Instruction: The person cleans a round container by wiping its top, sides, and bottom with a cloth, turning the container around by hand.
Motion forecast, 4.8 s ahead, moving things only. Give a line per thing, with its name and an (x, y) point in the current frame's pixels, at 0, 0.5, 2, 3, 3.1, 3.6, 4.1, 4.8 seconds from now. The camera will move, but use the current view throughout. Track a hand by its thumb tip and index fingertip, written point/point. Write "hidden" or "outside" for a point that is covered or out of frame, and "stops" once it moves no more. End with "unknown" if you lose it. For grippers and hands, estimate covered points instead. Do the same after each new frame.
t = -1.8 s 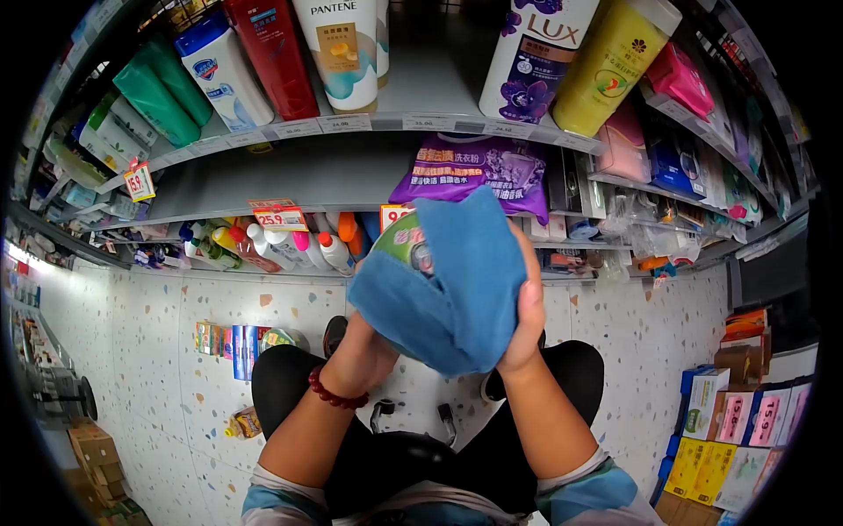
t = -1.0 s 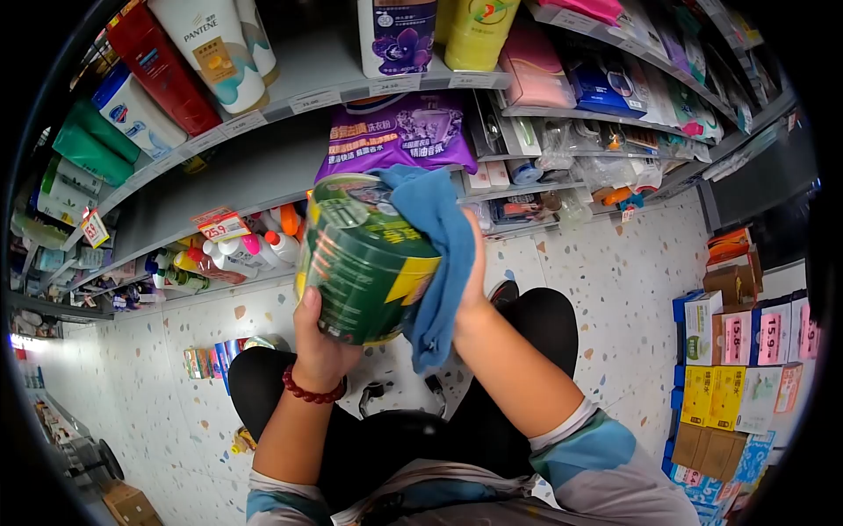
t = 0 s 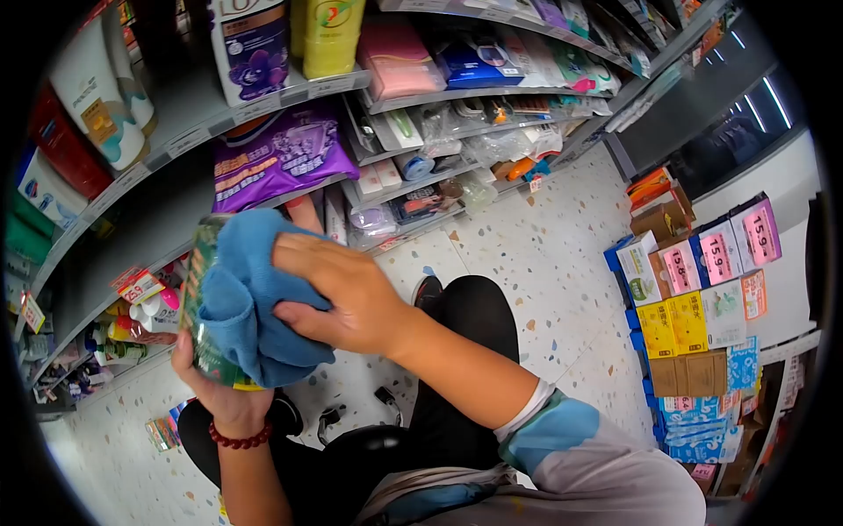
green and yellow round mosquito coil tub: (217, 302) (209, 302) (226, 316) (352, 512) (348, 510) (357, 513) (346, 523) (353, 482)
blue cleaning cloth: (257, 300) (257, 285) (322, 288) (399, 500) (393, 502) (393, 487) (379, 512) (376, 498)
left hand: (168, 332)/(201, 277) (224, 345)/(215, 298) (167, 350)/(199, 296) outside/(342, 468) (325, 517)/(375, 473) outside/(347, 505) (311, 512)/(317, 504) (343, 478)/(343, 487)
right hand: (279, 325)/(271, 255) (279, 270)/(269, 232) (329, 235)/(290, 222) outside outside (404, 495)/(384, 480) (395, 523)/(372, 517) outside

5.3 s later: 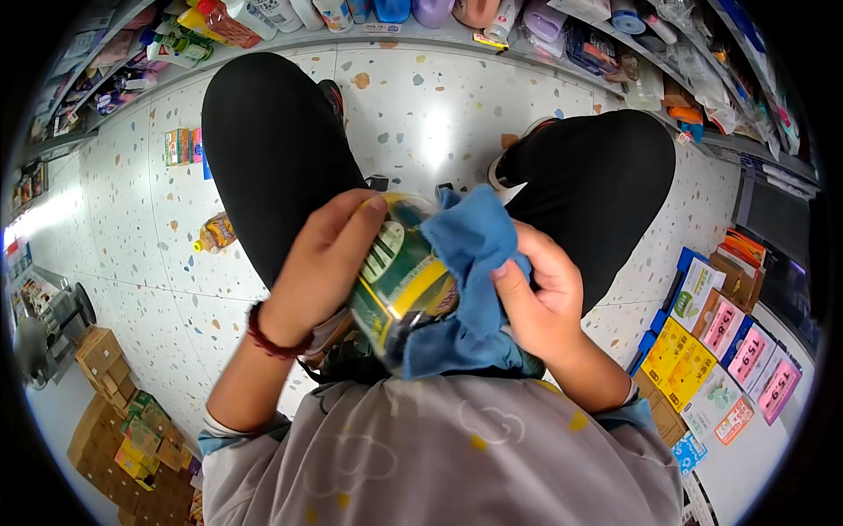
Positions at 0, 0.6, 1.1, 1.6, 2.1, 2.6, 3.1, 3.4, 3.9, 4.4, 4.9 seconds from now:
green and yellow round mosquito coil tub: (402, 279) (432, 247) (385, 325) (425, 279) (389, 333) (421, 308) (423, 273) (433, 281) (406, 328) (426, 296) (475, 243)
blue cleaning cloth: (472, 276) (415, 292) (437, 308) (470, 284) (443, 290) (488, 298) (480, 265) (485, 270) (476, 297) (480, 293) (494, 267)
left hand: (380, 201)/(401, 215) (418, 238)/(417, 254) (431, 235)/(416, 247) (406, 240)/(413, 246) (436, 220)/(428, 242) (446, 224)/(437, 235) (449, 219)/(459, 236) (413, 226)/(430, 244) (432, 222)/(448, 236) (452, 215)/(449, 250) (489, 227)/(464, 258)
right hand: (490, 271)/(487, 238) (410, 371)/(393, 355) (463, 340)/(448, 324) (492, 308)/(481, 281) (452, 335)/(433, 310) (504, 326)/(496, 306) (477, 338)/(461, 310) (490, 286)/(511, 242) (494, 339)/(483, 290) (496, 354)/(490, 305) (482, 354)/(466, 320)

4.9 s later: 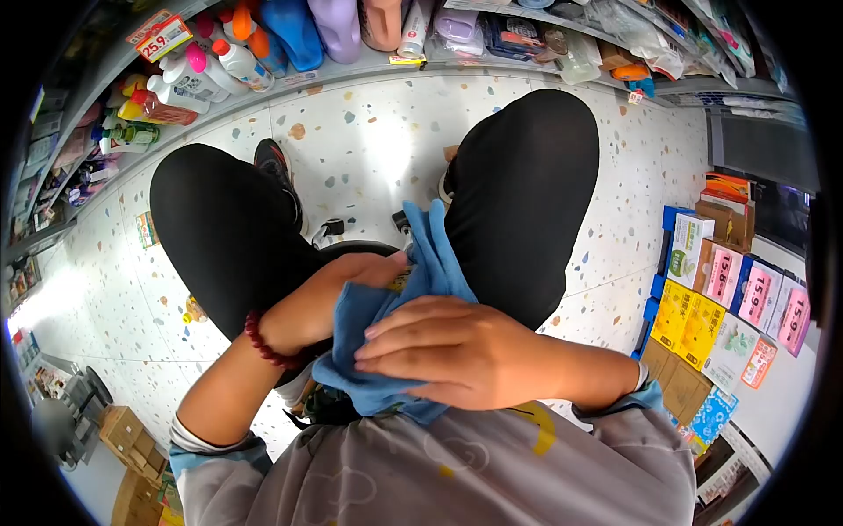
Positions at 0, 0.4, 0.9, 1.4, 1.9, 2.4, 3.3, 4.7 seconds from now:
green and yellow round mosquito coil tub: (398, 280) (380, 320) (397, 305) (427, 270) (401, 316) hidden hidden (432, 268)
blue cleaning cloth: (395, 309) (422, 307) (418, 311) (406, 323) (455, 306) (396, 314) (405, 300) (419, 299)
left hand: (405, 263)/(393, 296) (358, 267)/(381, 277) (418, 269)/(420, 281) (406, 260)/(413, 269) (363, 270)/(386, 288) (424, 281)/(422, 269) (432, 258)/(420, 274) (397, 229)/(413, 275)
right hand: (403, 391)/(372, 365) (451, 337)/(448, 305) (447, 380)/(427, 357) (436, 370)/(420, 355) (478, 334)/(472, 310) (429, 395)/(390, 375) (414, 395)/(391, 375) (448, 389)/(417, 363)

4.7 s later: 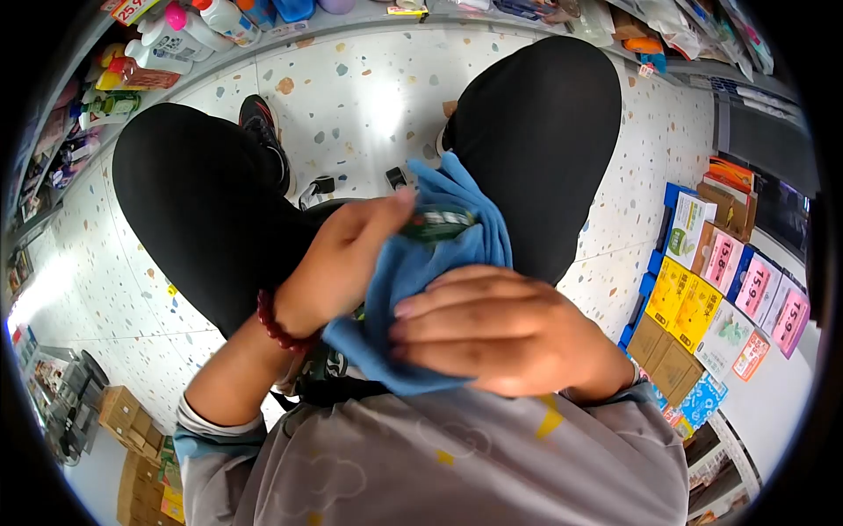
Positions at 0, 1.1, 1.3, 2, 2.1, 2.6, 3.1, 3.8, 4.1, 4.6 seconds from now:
green and yellow round mosquito coil tub: (435, 230) hidden hidden (472, 334) (476, 322) (391, 301) (200, 26) outside outside outside
blue cleaning cloth: (421, 270) (489, 304) (484, 290) (557, 286) (557, 240) (419, 339) hidden hidden hidden outside
left hand: (395, 184)/(411, 239) (465, 262)/(470, 245) (477, 263)/(462, 247) (399, 375)/(454, 277) (416, 373)/(450, 276) (391, 323)/(432, 237) unknown
right hand: (456, 378)/(420, 348) (431, 408)/(409, 387) (418, 399)/(403, 380) (585, 311)/(574, 284) (579, 270)/(558, 249) (439, 412)/(434, 391) unknown

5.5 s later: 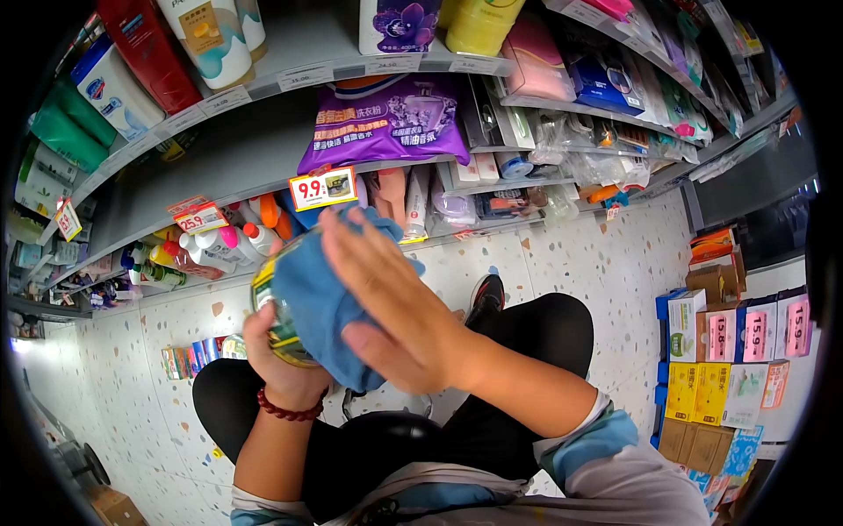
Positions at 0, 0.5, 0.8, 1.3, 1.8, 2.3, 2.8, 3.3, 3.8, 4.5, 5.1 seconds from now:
green and yellow round mosquito coil tub: (283, 309) (301, 301) (340, 314) (274, 289) (303, 293) (304, 315) (313, 312) (334, 287) (384, 259) (341, 310) (381, 325)
blue cleaning cloth: (327, 300) (347, 277) (383, 271) (334, 288) (356, 287) (359, 302) (369, 301) (422, 280) (483, 264) (433, 268) (432, 275)
left hand: (257, 308)/(291, 253) (290, 318)/(285, 252) (274, 309)/(308, 263) (227, 311)/(267, 266) (269, 323)/(284, 258) (256, 312)/(303, 258) (273, 308)/(315, 258) (261, 305)/(299, 243) (283, 274)/(319, 240) (271, 334)/(308, 276) (400, 391)/(304, 247)
right hand: (352, 324)/(336, 225) (372, 252)/(365, 190) (383, 234)/(369, 217) (369, 288)/(347, 218) (379, 288)/(370, 212) (388, 283)/(379, 198) (392, 256)/(377, 180) (373, 295)/(387, 213) (487, 220)/(427, 184) (387, 266)/(383, 200) (411, 286)/(389, 209)

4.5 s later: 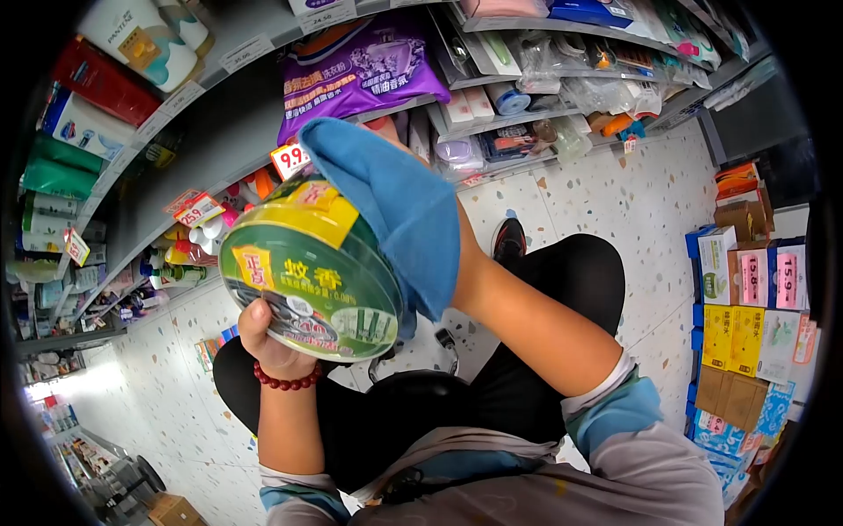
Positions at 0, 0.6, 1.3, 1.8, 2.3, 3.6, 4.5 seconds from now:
green and yellow round mosquito coil tub: (314, 270) (348, 278) (299, 260) (320, 261) (288, 270) (319, 223) (392, 302)
blue cleaning cloth: (402, 210) (399, 218) (344, 250) (376, 219) (327, 265) (370, 207) (399, 235)
left hand: (246, 303)/(277, 240) (372, 349)/(267, 213) (365, 315)/(267, 213) (288, 301)/(278, 232) (254, 263)/(299, 219) (263, 261)/(327, 218) (309, 284)/(366, 245)
right hand: (349, 216)/(339, 149) (370, 232)/(346, 157) (357, 215)/(348, 164) (385, 180)/(342, 161) (352, 261)/(317, 181) (371, 193)/(358, 145) (381, 184)/(372, 214)

